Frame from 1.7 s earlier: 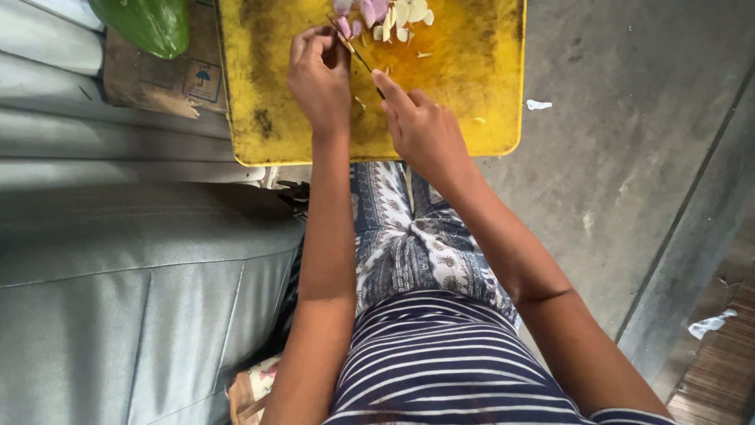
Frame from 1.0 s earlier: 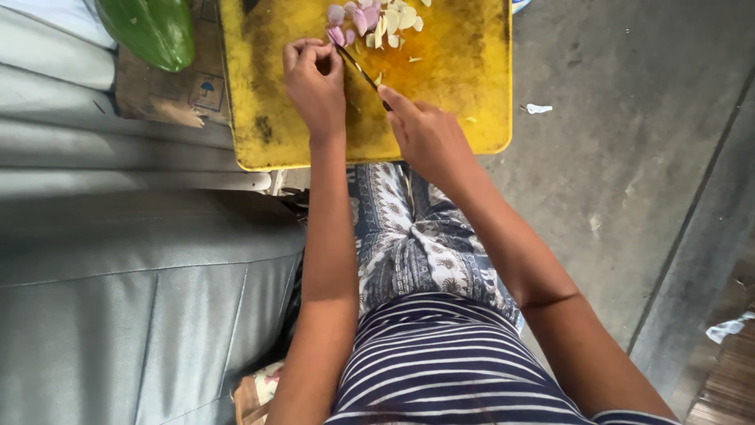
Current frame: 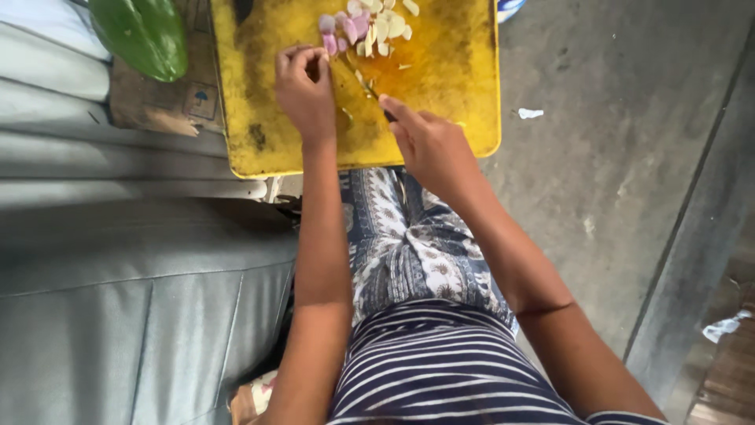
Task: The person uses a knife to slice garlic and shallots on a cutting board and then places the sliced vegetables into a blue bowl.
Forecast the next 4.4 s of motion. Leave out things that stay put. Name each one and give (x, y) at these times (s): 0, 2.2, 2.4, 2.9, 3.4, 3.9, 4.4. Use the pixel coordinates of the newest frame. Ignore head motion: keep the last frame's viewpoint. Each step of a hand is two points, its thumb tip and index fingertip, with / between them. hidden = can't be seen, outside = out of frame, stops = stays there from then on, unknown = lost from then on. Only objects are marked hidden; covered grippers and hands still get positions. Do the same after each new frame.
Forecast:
black-handled knife: (368, 90) hidden hidden (360, 63) (343, 77) (334, 74) (347, 87)
peeled garlic clove: hidden hidden outside (318, 65) (321, 46) stops
left hand: (323, 55)/(322, 55) outside outside (319, 72)/(307, 57) (314, 52)/(316, 47) (317, 62)/(316, 51) (318, 56)/(319, 54)
right hand: (394, 125)/(385, 95) outside outside (371, 96)/(372, 68) (360, 120)/(359, 90) (357, 126)/(348, 84) (371, 137)/(366, 103)

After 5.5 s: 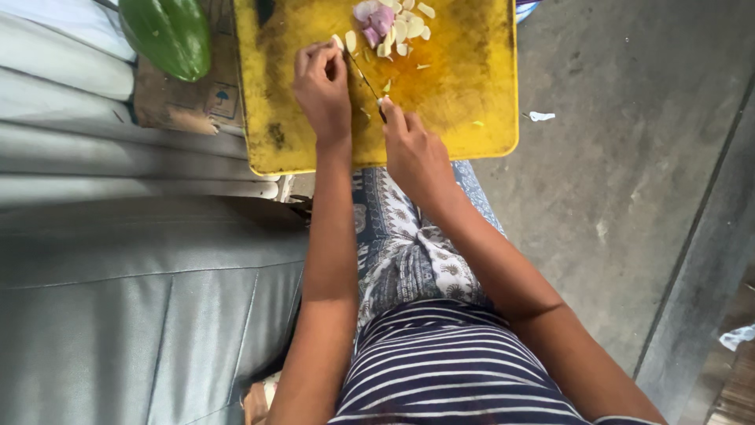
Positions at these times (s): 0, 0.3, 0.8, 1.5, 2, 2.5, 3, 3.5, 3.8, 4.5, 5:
black-handled knife: (370, 86) (364, 82) (354, 71) (361, 79) (360, 79) (376, 79) (374, 84) (364, 79) (378, 86) (360, 79) (372, 85)
right hand: (387, 131)/(387, 102) (378, 125)/(378, 92) (370, 116)/(369, 80) (375, 118)/(374, 86) (383, 127)/(376, 88) (393, 121)/(394, 94) (385, 126)/(385, 95) (384, 132)/(376, 89) (393, 127)/(393, 100) (380, 129)/(373, 87) (389, 119)/(388, 91)

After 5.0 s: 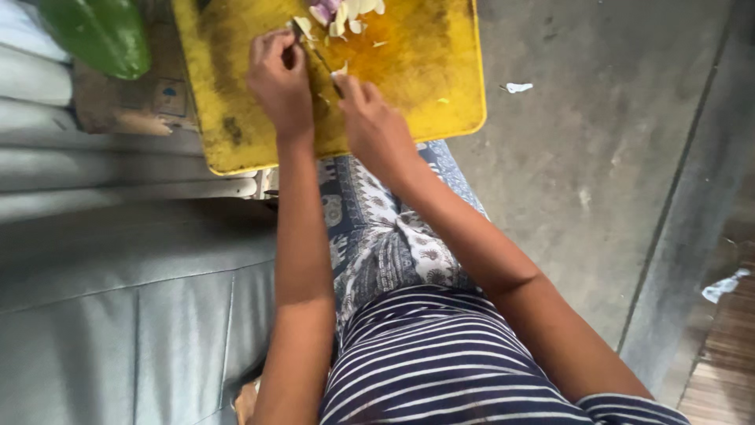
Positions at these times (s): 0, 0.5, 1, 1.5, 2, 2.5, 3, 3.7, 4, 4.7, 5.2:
left hand: (292, 40)/(298, 37) (293, 42)/(289, 41) (294, 40)/(293, 40) (293, 43)/(295, 44) (294, 41)/(292, 40) (293, 41)/(289, 38) (292, 38)/(296, 46) (293, 39)/(287, 44) (293, 39)/(288, 47) (295, 39)/(284, 52) (297, 38)/(292, 49)
right hand: (350, 103)/(345, 73) (349, 120)/(336, 77) (347, 109)/(336, 66) (341, 106)/(338, 76) (341, 110)/(328, 66) (348, 101)/(343, 73) (338, 103)/(334, 75) (347, 109)/(338, 70) (349, 97)/(347, 68) (340, 97)/(331, 59) (347, 105)/(344, 76)

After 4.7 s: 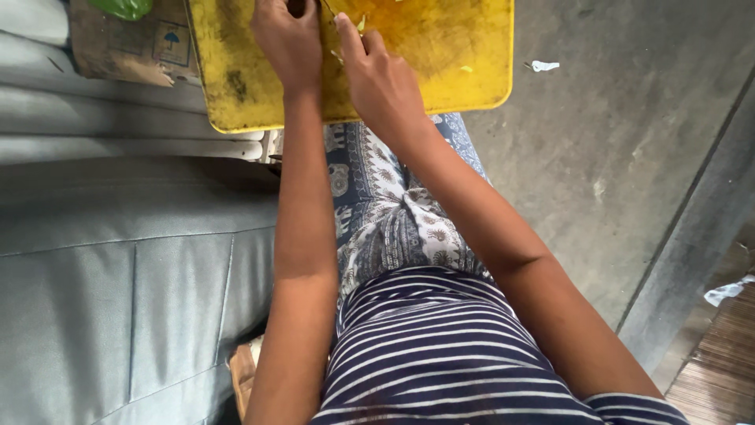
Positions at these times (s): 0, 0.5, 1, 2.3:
black-handled knife: (333, 12) (344, 25) stops
right hand: (354, 58)/(348, 13) (362, 67)/(360, 33) (357, 64)/(355, 28) (362, 65)/(358, 26)

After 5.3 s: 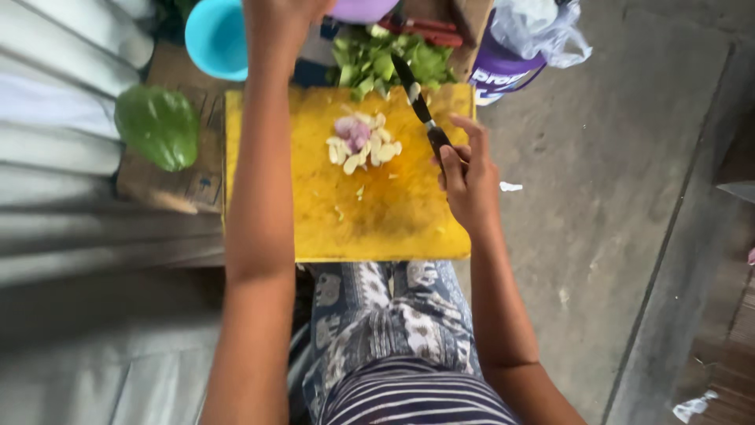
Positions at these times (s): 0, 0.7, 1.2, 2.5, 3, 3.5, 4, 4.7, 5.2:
black-handled knife: (428, 120) (355, 184) (349, 186) (344, 186) (351, 192) (342, 182) (352, 193) (344, 185) (353, 194)
right hand: (444, 148)/(453, 120) (371, 214)/(367, 190) (362, 216)/(361, 190) (358, 227)/(355, 195) (364, 230)/(360, 199) (354, 219)/(353, 188) (367, 229)/(364, 200) (358, 223)/(356, 193) (368, 228)/(365, 199)

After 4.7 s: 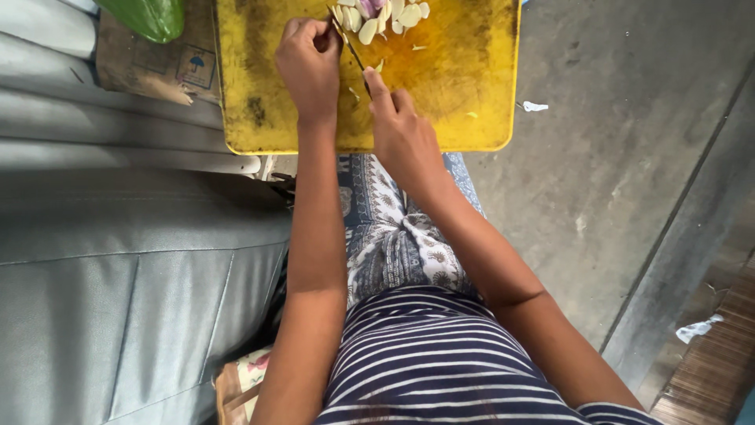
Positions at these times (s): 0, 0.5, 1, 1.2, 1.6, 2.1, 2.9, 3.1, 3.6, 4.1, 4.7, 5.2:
black-handled knife: (357, 60) (368, 71) (365, 64) (363, 63) (358, 60) (416, 69) outside outside outside hidden hidden hidden
blue plastic bowl: hidden hidden hidden hidden hidden hidden hidden hidden outside (298, 79) (300, 85) (323, 71)
pile of garlic and shallot slices: (381, 13) (381, 13) (381, 13) (381, 13) (381, 13) (381, 13) (381, 13) (381, 13) (381, 13) (381, 13) (388, 10) (312, 99)
left hand: (329, 30)/(325, 27) (331, 23)/(328, 22) (330, 26)/(327, 25) (330, 27)/(326, 25) (331, 27)/(324, 25) (344, 17)/outside outside outside outside (268, 111)/(244, 68) (270, 113)/(253, 76) (299, 93)/(285, 58)
right hand: (374, 109)/(371, 70) (385, 115)/(382, 77) (382, 104)/(378, 68) (381, 106)/(377, 70) (378, 109)/(373, 66) (439, 99)/(441, 59) (471, 5)/outside outside outside outside (347, 0)/outside (305, 60)/(301, 52)

